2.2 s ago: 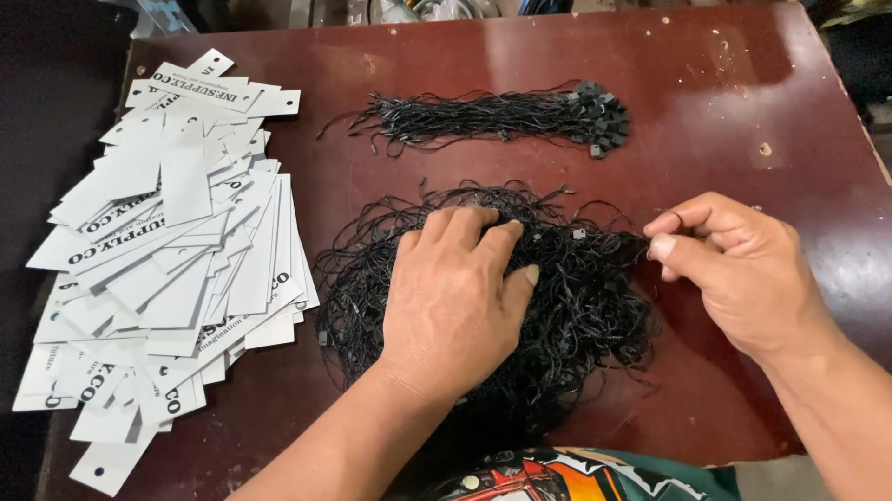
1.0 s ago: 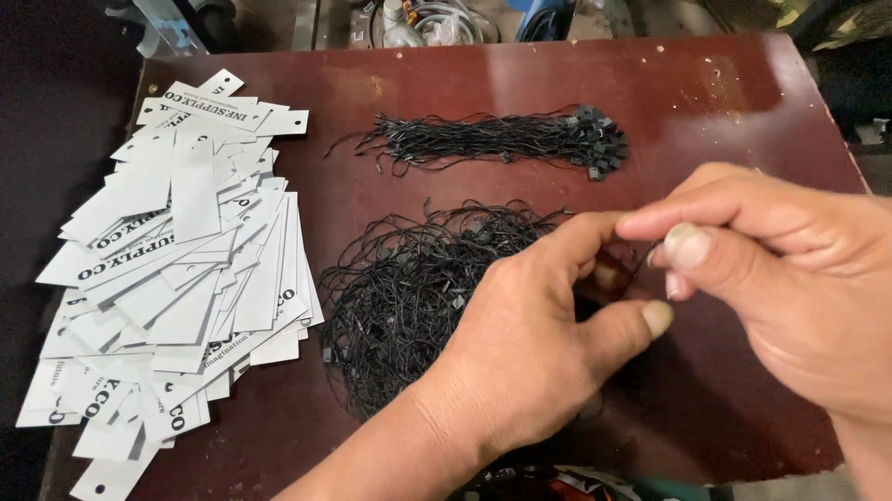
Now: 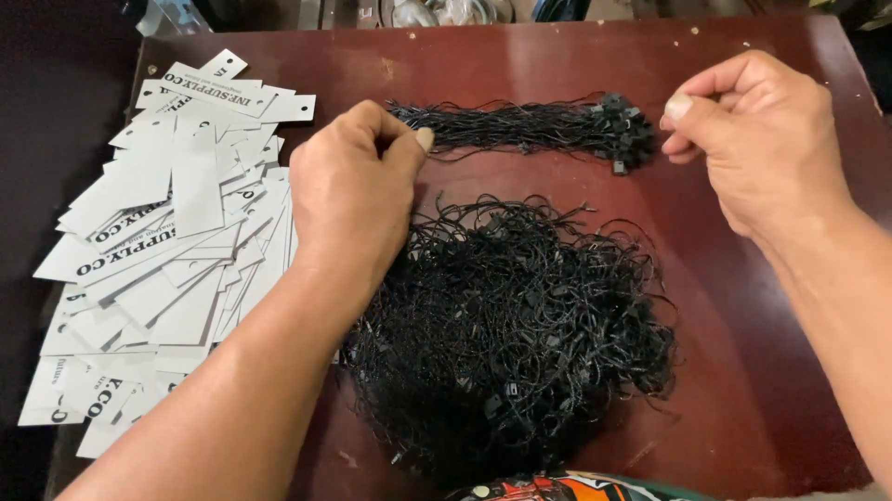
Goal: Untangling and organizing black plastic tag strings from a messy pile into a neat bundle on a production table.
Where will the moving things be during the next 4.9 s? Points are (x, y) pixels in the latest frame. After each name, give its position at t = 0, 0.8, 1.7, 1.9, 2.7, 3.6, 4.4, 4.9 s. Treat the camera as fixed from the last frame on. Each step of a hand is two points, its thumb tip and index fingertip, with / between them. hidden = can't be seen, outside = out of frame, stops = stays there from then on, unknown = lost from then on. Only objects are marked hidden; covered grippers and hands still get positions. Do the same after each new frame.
black plastic tag string: (549, 122) (532, 118) (528, 118) hidden hidden hidden hidden hidden
black plastic tag string: hidden hidden hidden hidden (628, 298) (614, 235) (788, 158) (716, 129)
left hand: (421, 132)/(411, 162) (404, 117)/(402, 128) (398, 132)/(400, 123) (379, 132)/(386, 107) (550, 309)/(548, 271) (615, 299)/(589, 214) (623, 315)/(614, 328) (633, 318)/(628, 166)
right hand: (672, 107)/(680, 100) (660, 112)/(661, 114) (665, 107)/(650, 104) (671, 113)/(661, 105) (638, 310)/(638, 307) (648, 243)/(634, 233) unknown

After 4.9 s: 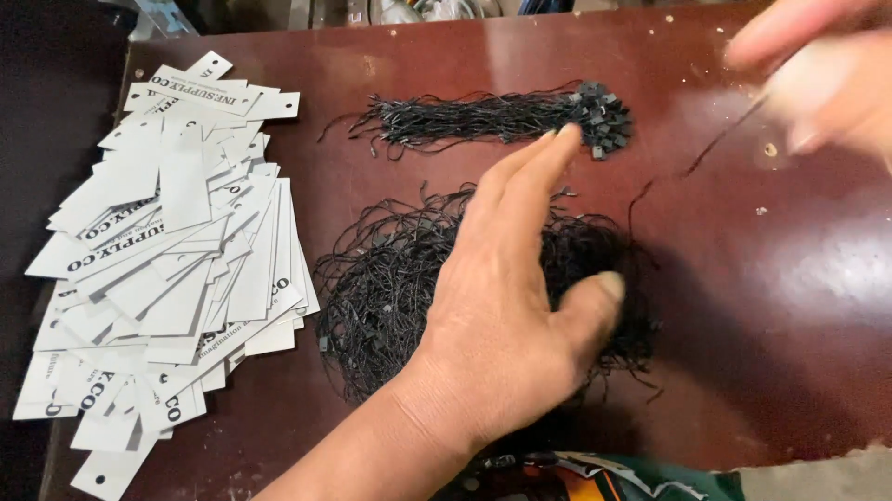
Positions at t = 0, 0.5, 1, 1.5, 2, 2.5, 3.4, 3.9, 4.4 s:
black plastic tag string: (680, 112) (637, 98) (518, 94) (506, 104) (509, 108) (504, 112) hidden hidden hidden
left hand: (599, 290)/(589, 145) (465, 171)/(487, 185) (403, 97)/(400, 121) (396, 105)/(401, 113) (409, 116)/(406, 111) (393, 128)/(399, 120) (500, 292)/(502, 248) (498, 311)/(492, 270) (500, 312)/(494, 273)

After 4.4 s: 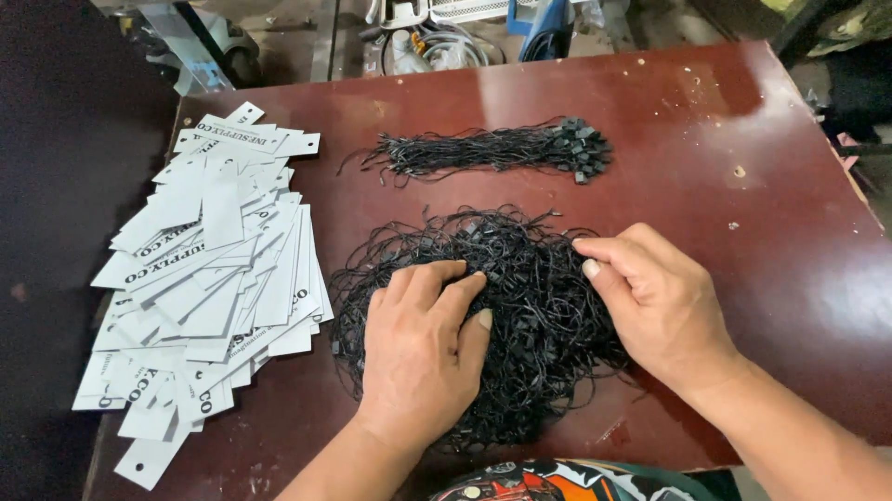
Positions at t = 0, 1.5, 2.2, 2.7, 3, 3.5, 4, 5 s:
black plastic tag string: hidden (597, 246) (595, 246) (595, 246) (598, 246) (611, 241) (582, 249) (553, 273)
left hand: (484, 313)/(479, 279) (481, 313)/(478, 278) (483, 312)/(478, 277) (482, 311)/(477, 278) (482, 312)/(477, 277) (490, 318)/(479, 281) (499, 301)/(486, 254) (549, 282)/(553, 286)
right hand: (591, 266)/(578, 245) (617, 255)/(617, 255) (615, 256)/(615, 259) (616, 256)/(615, 257) (617, 257)/(616, 256) (647, 236)/(625, 229) (613, 255)/(588, 245) (565, 267)/(559, 252)

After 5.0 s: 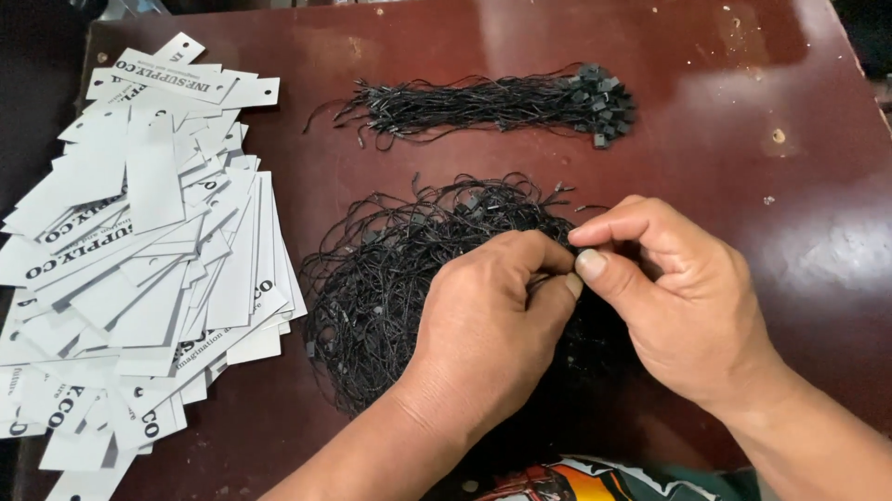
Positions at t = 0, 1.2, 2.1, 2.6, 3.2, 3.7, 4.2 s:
black plastic tag string: (573, 264) (569, 251) (623, 216) (629, 210) (620, 270) (666, 164) (530, 201)
left hand: (570, 277)/(572, 280) (554, 269)/(560, 260) (603, 243)/(607, 251) (614, 234)/(621, 240) (648, 298)/(625, 189) (506, 278)/(501, 309) (392, 235)/(398, 255)
right hand: (587, 258)/(580, 239) (597, 243)/(584, 233) (708, 159)/(712, 132) (708, 141)/(704, 111) (636, 238)/(621, 221) (879, 65)/(822, 73) (655, 179)/(669, 157)

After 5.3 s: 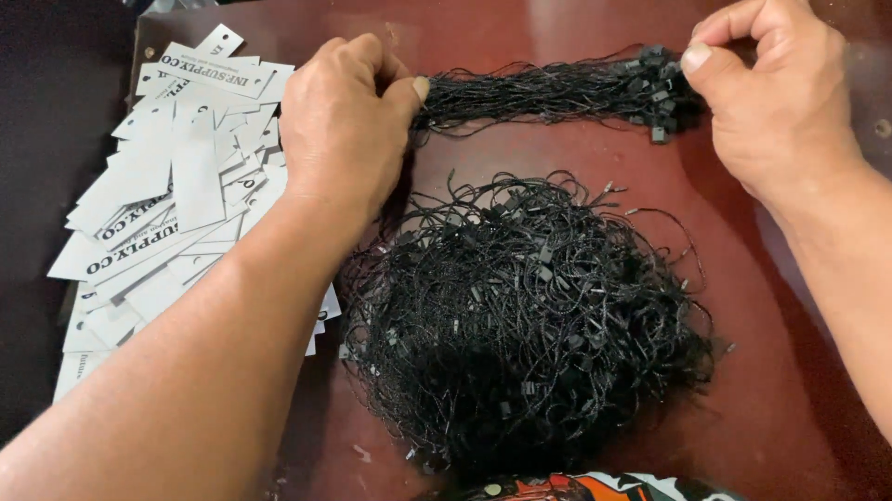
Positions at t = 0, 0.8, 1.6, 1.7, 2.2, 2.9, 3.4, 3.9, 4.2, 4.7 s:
black plastic tag string: (556, 72) (539, 81) (542, 81) (544, 81) hidden hidden hidden hidden hidden hidden
left hand: (415, 84)/(396, 100) (400, 103)/(397, 109) (402, 103)/(397, 110) (402, 102)/(399, 112) (396, 124)/(383, 92) (489, 285)/(468, 238) stops
right hand: (698, 54)/(701, 48) (684, 60)/(681, 61) (687, 61)/(682, 60) (690, 58)/(684, 58) (673, 75)/(667, 61) (699, 189)/(682, 183) (664, 252)/(651, 243) stops

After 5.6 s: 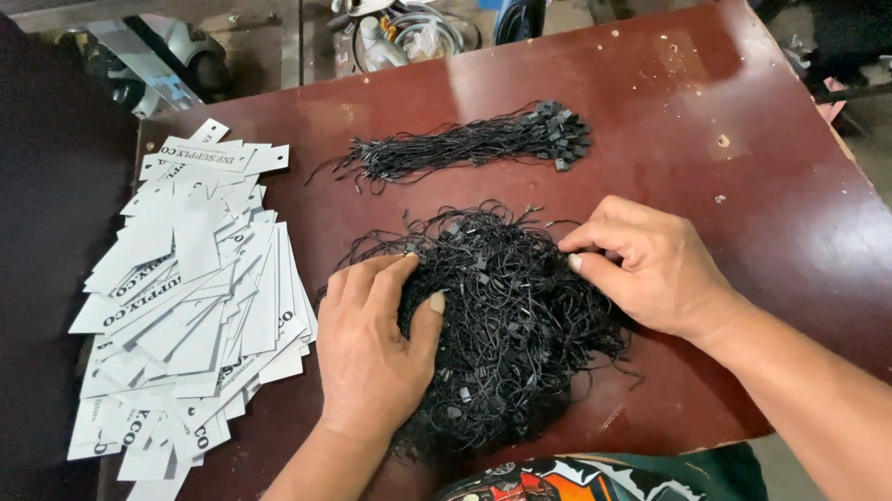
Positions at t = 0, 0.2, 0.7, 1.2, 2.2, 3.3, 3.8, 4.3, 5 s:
black plastic tag string: hidden hidden hidden hidden (570, 260) (594, 235) (605, 240) (593, 240) (589, 240)
left hand: (437, 295)/(412, 261) (437, 295)/(414, 259) (436, 295)/(413, 260) (435, 295)/(410, 260) (434, 296)/(410, 262) (431, 294)/(418, 280) stops
right hand: (577, 256)/(565, 251) (576, 255)/(565, 250) (575, 254)/(563, 247) (577, 254)/(563, 249) (580, 258)/(581, 255) (613, 218)/(605, 212) (634, 202)/(635, 205) (620, 222)/(609, 213) (628, 227)/(619, 209)

